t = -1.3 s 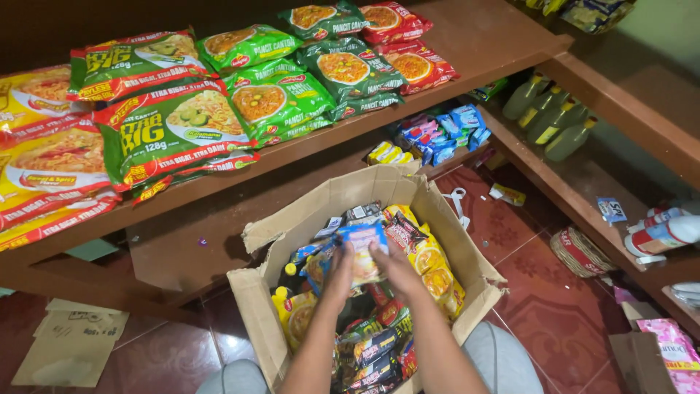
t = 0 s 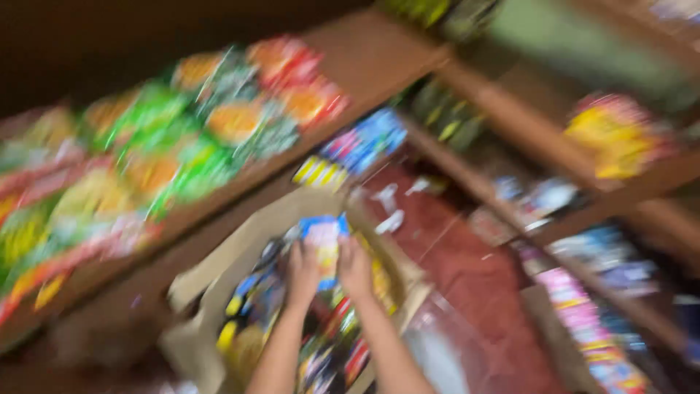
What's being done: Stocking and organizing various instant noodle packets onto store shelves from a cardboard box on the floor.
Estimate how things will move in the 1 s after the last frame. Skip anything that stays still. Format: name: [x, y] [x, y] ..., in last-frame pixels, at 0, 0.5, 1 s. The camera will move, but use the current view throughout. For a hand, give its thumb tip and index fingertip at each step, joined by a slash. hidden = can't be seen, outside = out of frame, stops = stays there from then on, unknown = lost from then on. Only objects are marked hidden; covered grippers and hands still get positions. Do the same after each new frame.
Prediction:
blue instant noodle packets: [326, 250] [671, 140] outside
left hand: [313, 241]/[312, 244] [625, 102]/[601, 139] outside
right hand: [344, 240]/[342, 247] outside outside

